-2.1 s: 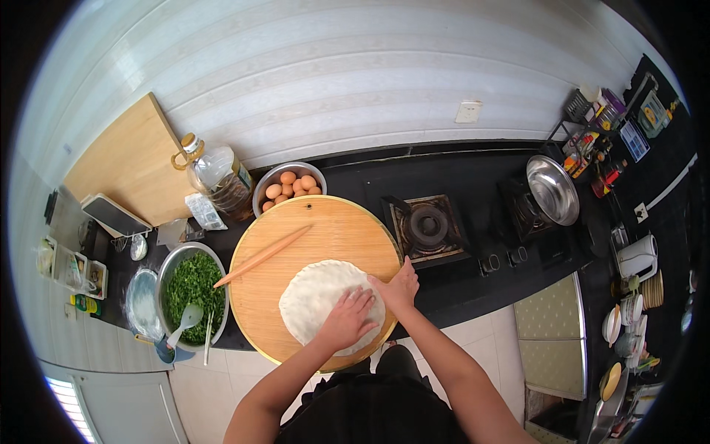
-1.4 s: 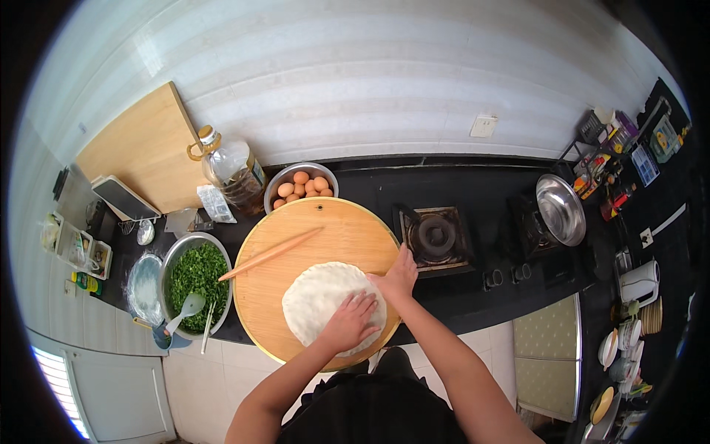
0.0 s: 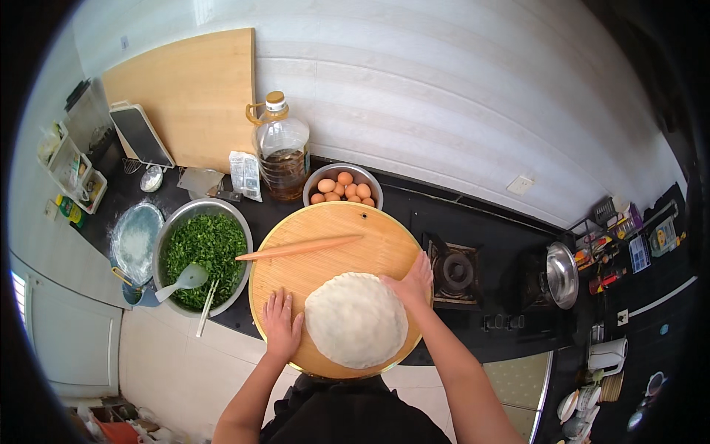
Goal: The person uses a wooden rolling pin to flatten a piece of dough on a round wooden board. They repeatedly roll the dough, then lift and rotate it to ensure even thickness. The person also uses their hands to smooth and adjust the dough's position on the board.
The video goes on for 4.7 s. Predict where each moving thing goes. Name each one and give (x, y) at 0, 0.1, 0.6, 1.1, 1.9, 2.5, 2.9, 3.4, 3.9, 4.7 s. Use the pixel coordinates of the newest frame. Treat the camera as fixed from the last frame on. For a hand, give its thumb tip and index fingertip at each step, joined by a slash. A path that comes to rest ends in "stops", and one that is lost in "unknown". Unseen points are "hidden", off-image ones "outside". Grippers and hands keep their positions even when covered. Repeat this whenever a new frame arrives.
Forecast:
left hand: (301, 317)/(288, 296) (303, 317)/(290, 296) (304, 318)/(292, 298) (305, 317)/(293, 296) (305, 317)/(293, 297) (308, 316)/(295, 296) (308, 315)/(295, 296) (310, 316)/(299, 297) (316, 315)/(309, 299) (322, 325)/(313, 306)
right hand: (382, 278)/(423, 250) (380, 280)/(421, 251) (375, 277)/(408, 239) (365, 275)/(393, 233) (345, 276)/(365, 227) unknown

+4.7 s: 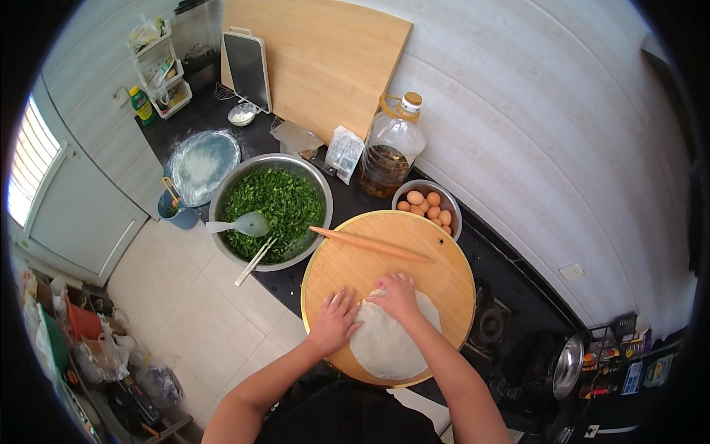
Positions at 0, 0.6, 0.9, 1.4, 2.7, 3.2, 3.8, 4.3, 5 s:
left hand: (359, 323)/(360, 303) (344, 313)/(339, 297) (352, 308)/(333, 278) (351, 303)/(331, 274) (340, 330)/(341, 311) (339, 334)/(343, 312) (337, 346)/(342, 321) (334, 350)/(342, 327) (334, 358)/(345, 337)
right hand: (370, 297)/(379, 289) (390, 310)/(390, 300) (424, 326)/(439, 311) (434, 335)/(452, 324) stops

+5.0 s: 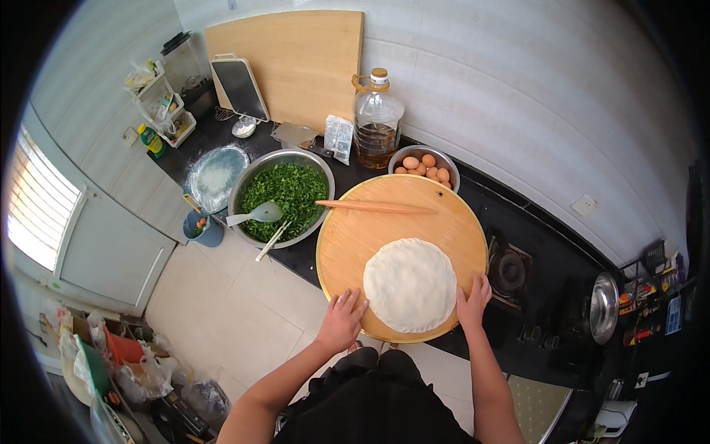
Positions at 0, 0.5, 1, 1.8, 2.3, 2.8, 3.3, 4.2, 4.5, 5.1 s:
left hand: (358, 323)/(364, 299) (367, 302)/(318, 291) (370, 307)/(323, 299) (369, 312)/(332, 301) (374, 314)/(333, 304) (378, 319)/(335, 309) (386, 321)/(339, 312) (391, 323)/(342, 314) (389, 324)/(344, 314) (384, 321)/(356, 316)

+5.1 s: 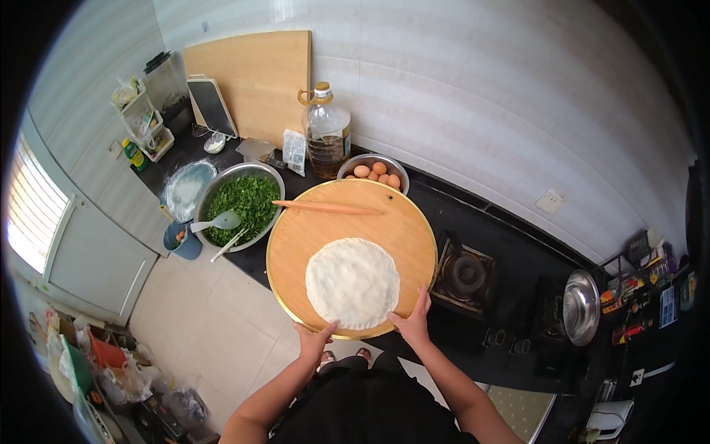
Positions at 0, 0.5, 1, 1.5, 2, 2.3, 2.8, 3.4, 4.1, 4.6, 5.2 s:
left hand: (333, 323)/(308, 317) (330, 320)/(309, 316) (307, 314)/(270, 309) (316, 266)/(313, 260) (333, 255)/(330, 253) (334, 257)/(331, 256) (337, 253)/(336, 252) (342, 249)/(340, 249) (360, 252)/(359, 248) (367, 253)/(367, 250) (379, 257)/(378, 255)
right hand: (389, 315)/(424, 285) (396, 302)/(434, 278) (407, 288)/(440, 270) (392, 262)/(394, 250) (366, 248)/(364, 244) (356, 251)/(352, 246) (352, 250)/(353, 249) (360, 248)/(359, 246) (376, 252)/(373, 249) (385, 262)/(382, 258) (391, 274)/(392, 270)

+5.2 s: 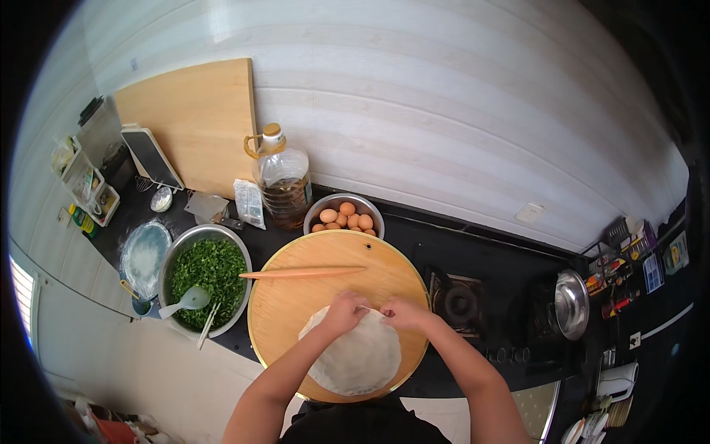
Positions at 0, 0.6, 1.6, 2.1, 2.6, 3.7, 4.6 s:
left hand: (368, 312)/(367, 309) (364, 315)/(368, 307) (380, 333)/(386, 328) (386, 335)/(385, 335) (387, 337)/(388, 337) (352, 343)/(358, 310) (321, 390)/(321, 376)
right hand: (383, 323)/(383, 317) (383, 323)/(385, 319) (388, 344)/(390, 339) (388, 345)/(391, 341) (389, 349)/(392, 345) (387, 365)/(386, 369) (384, 371)/(377, 373)

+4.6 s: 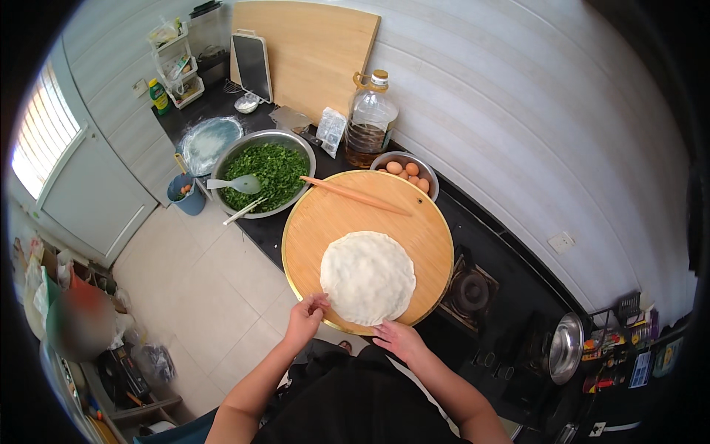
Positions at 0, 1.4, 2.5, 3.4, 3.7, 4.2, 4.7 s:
left hand: (319, 310)/(326, 296) (313, 304)/(319, 302) (332, 295)/(333, 295) (315, 289)/(314, 287) (319, 293)/(320, 294) (329, 277)/(328, 276) (330, 276)/(328, 277)
right hand: (384, 319)/(376, 320) (363, 319)/(358, 319) (365, 313)/(354, 306) (348, 304)/(337, 297) (346, 302)/(336, 293) (336, 316)/(328, 313) (343, 249)/(336, 247)

